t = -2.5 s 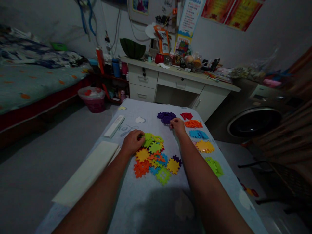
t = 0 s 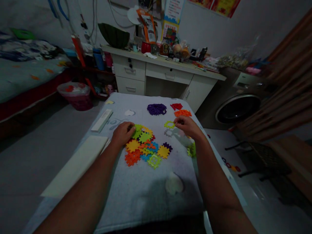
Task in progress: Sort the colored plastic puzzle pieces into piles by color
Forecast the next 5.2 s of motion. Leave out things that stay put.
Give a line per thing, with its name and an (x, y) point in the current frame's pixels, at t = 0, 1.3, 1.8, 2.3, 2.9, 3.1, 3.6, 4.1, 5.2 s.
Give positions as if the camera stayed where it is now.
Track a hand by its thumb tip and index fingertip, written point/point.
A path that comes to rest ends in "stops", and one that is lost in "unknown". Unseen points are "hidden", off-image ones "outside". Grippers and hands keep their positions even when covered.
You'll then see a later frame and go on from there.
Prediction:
green hollow square puzzle piece: (170, 125) (194, 149) hidden hidden hidden hidden hidden hidden hidden
purple gear-shaped puzzle piece: (167, 148) (167, 148) (168, 147) (166, 145) (163, 131) (158, 120) (157, 112) hidden hidden
green solid square puzzle piece: (138, 130) (138, 130) (138, 130) (138, 130) (138, 130) (138, 130) (138, 130) (138, 130) (160, 127)
right hand: (176, 126)/(175, 124) (191, 143)/(191, 141) (173, 153)/(164, 144) (167, 150)/(164, 145) (168, 129)/(166, 132) (162, 121)/(162, 121) (158, 111)/(159, 111) (159, 123)/(159, 121) (164, 126)/(161, 128)

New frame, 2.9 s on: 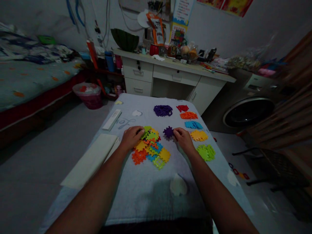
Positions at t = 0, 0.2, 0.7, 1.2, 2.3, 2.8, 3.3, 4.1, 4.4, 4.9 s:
purple gear-shaped puzzle piece: (168, 133) (164, 121) (163, 113) hidden hidden hidden hidden hidden hidden hidden
green solid square puzzle piece: (147, 130) (147, 130) (147, 130) (147, 130) (167, 129) (200, 152) (199, 156) hidden hidden hidden
green gear-shaped puzzle piece: (152, 136) (152, 136) (152, 136) (152, 136) (152, 136) (152, 136) (152, 136) (164, 136) (166, 138) (201, 141)
left hand: (144, 131)/(145, 131) (145, 131)/(146, 132) (149, 133)/(150, 131) (149, 131)/(150, 124) (153, 168)/(148, 137) (156, 163)/(152, 141) (155, 157)/(151, 140) (153, 156)/(151, 140) (150, 153)/(150, 140) (147, 151)/(151, 140)
right hand: (174, 131)/(172, 133) (168, 122)/(168, 123) (164, 112)/(165, 112) (165, 124)/(165, 122) (170, 127)/(167, 129) (199, 145)/(195, 146) (196, 149)/(193, 146) (164, 139)/(162, 130) (168, 137)/(166, 133) (199, 137)/(196, 134)

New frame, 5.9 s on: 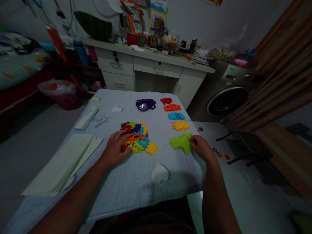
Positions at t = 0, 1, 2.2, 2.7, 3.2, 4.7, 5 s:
yellow solid square puzzle piece: (152, 148) (157, 141) hidden hidden hidden hidden hidden
red hollow puzzle piece: (126, 127) (126, 127) (126, 127) (124, 128) (133, 116) hidden (169, 100)
left hand: (130, 147)/(133, 135) (124, 142)/(124, 129) (120, 139)/(118, 125) (119, 139)/(117, 125) (122, 139)/(121, 125) (122, 134)/(123, 127) (123, 134)/(124, 126)
right hand: (193, 145)/(190, 142) (160, 142)/(157, 140) (162, 123)/(161, 120) (131, 129)/(124, 129) (137, 115)/(135, 116) unknown

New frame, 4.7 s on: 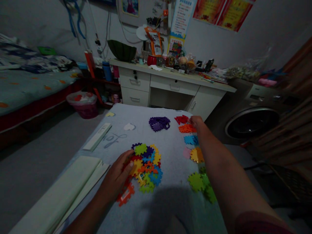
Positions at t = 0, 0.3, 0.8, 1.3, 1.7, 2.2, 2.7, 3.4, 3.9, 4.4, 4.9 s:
green gear-shaped puzzle piece: (140, 149) (140, 149) (140, 149) (139, 150) (144, 147) (165, 142) (198, 153) (193, 173) hidden hidden hidden
purple solid square puzzle piece: (148, 151) (148, 151) (148, 151) (148, 151) (148, 151) (148, 151) (148, 151) (148, 151) (155, 149) (154, 144) (156, 126)
left hand: (132, 162)/(135, 152) (133, 163)/(135, 151) (135, 179)/(133, 153) (118, 206)/(129, 167) (133, 180)/(139, 155) (142, 149)/(140, 141) (143, 150)/(143, 145) (143, 149)/(143, 145) (141, 147)/(142, 145) (143, 149)/(145, 144) (142, 148)/(144, 146)

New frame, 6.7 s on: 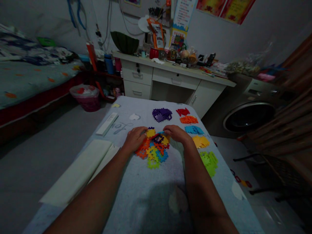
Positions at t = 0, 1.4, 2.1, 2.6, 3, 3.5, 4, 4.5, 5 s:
blue hollow square puzzle piece: (161, 134) (189, 129) hidden hidden hidden hidden hidden hidden hidden
red gear-shaped puzzle piece: hidden (156, 140) (155, 141) (159, 136) (168, 119) (185, 109) (184, 111) hidden hidden
left hand: (145, 134)/(148, 130) (147, 136)/(148, 132) (140, 129)/(142, 126) (142, 132)/(145, 129) (146, 134)/(148, 131) (146, 134)/(148, 132) (145, 134)/(148, 132) (144, 134)/(147, 129) (142, 135)/(148, 129)
right hand: (166, 132)/(163, 134) (195, 129)/(192, 127) (161, 145)/(156, 140) (165, 133)/(161, 135) (172, 118)/(172, 116) (188, 109)/(188, 109) (188, 112)/(186, 111) (168, 123)/(165, 120) (151, 138)/(154, 134)

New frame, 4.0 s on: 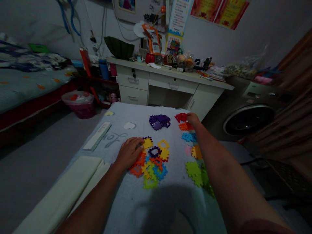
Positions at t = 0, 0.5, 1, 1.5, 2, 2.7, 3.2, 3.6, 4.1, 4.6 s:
yellow gear-shaped puzzle piece: (148, 143) (148, 143) (147, 143) (161, 133) (192, 148) hidden hidden hidden hidden hidden
yellow gear-shaped puzzle piece: (164, 153) (164, 153) (164, 153) (164, 153) (164, 153) (164, 153) (164, 153) (164, 153) (166, 152) (194, 149)
right hand: (187, 118)/(185, 117) (166, 133)/(163, 129) (147, 150)/(150, 145) (165, 134)/(162, 135) (197, 146)/(194, 143) (188, 169)/(188, 162) (195, 181)/(189, 174) (172, 160)/(169, 154) (167, 158)/(166, 149) (197, 153)/(195, 146)

